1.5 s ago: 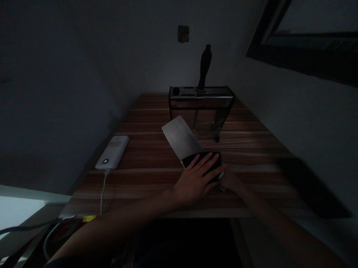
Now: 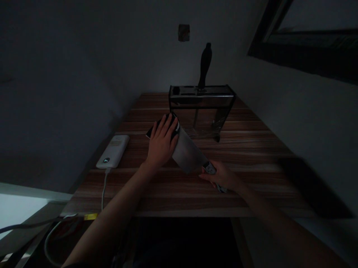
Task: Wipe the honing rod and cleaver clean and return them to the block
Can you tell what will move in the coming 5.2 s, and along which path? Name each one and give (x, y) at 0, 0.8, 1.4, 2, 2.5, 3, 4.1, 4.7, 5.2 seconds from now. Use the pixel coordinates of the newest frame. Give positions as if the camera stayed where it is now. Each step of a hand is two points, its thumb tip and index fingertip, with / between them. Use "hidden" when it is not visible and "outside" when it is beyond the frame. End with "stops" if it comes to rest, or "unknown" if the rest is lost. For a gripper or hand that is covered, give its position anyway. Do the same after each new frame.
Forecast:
black cleaning cloth: (164, 127) (183, 144) (201, 161) (199, 159) (178, 136) (166, 128) hidden (200, 160) (197, 155)
left hand: (178, 136)/(178, 119) (198, 158)/(203, 142) (214, 179)/(220, 161) (212, 175)/(219, 158) (192, 148)/(196, 132) (179, 137)/(181, 121) unknown
right hand: (200, 176)/(204, 172) (200, 174)/(205, 171) (206, 175)/(201, 164) (204, 174)/(202, 164) (200, 175)/(204, 171) (200, 175)/(204, 172) (200, 174)/(204, 171) (205, 176)/(202, 165) (206, 176)/(202, 163)

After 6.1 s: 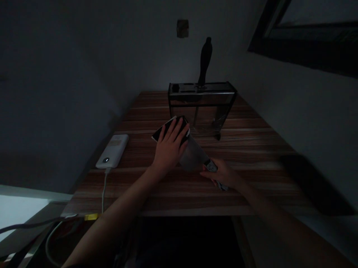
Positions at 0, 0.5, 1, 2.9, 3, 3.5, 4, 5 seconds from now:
black cleaning cloth: (171, 130) (168, 128) (165, 126) (197, 157) (194, 153) (175, 134) (168, 129) (163, 127)

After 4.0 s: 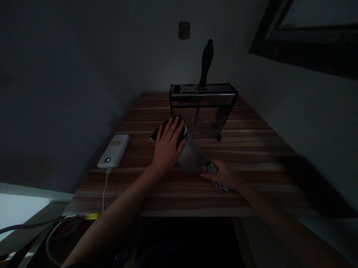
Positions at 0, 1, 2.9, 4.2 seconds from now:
steel cleaver: (191, 151) (190, 154) (187, 144) (187, 144)
black cleaning cloth: (169, 130) (164, 128) hidden (141, 127)
left hand: (184, 139)/(185, 122) (166, 127)/(165, 117) unknown
right hand: (201, 175)/(206, 172) (201, 175)/(206, 172) (198, 170)/(201, 169) (197, 169)/(198, 165)

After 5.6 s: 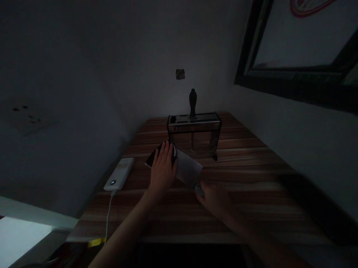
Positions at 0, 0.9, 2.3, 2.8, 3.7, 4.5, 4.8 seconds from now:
black cleaning cloth: (162, 156) (199, 180) (171, 161) (167, 159) (160, 156) (189, 174) (194, 178)
left hand: (175, 161)/(174, 145) (213, 192)/(215, 174) (183, 170)/(187, 155) unknown
right hand: (197, 192)/(199, 187) (205, 190)/(201, 188) (198, 191)/(199, 187) (201, 191)/(199, 189) (200, 192)/(199, 190) (204, 192)/(203, 192) (207, 194)/(205, 197)

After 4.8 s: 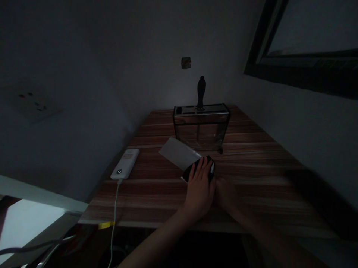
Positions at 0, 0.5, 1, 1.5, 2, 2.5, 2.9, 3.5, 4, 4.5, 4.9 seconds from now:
black cleaning cloth: (199, 170) (201, 172) (185, 161) (171, 152) (165, 149) (176, 154) (177, 156) (183, 157) (200, 163) (199, 166) (197, 165)
right hand: (211, 186)/(209, 189) (210, 184)/(208, 187) (204, 184)/(206, 181) (205, 184)/(204, 181) (205, 184)/(205, 182) stops

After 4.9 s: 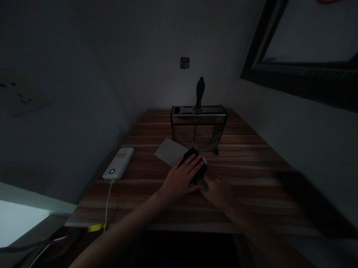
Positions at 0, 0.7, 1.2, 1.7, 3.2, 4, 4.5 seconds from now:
black cleaning cloth: (193, 165) (167, 150) (165, 149) (166, 148) (189, 164) (198, 172) (194, 167)
left hand: (203, 188)/(204, 163) (177, 162)/(177, 145) (175, 159)/(173, 142) (176, 158)/(174, 142) (203, 189)/(200, 161) (214, 204)/(210, 169) (207, 194)/(206, 165)
right hand: (199, 185)/(202, 180) (201, 184)/(202, 183) (201, 185)/(202, 183) (201, 184)/(202, 182) (200, 186)/(202, 182) (203, 193)/(206, 187) (199, 188)/(203, 180)

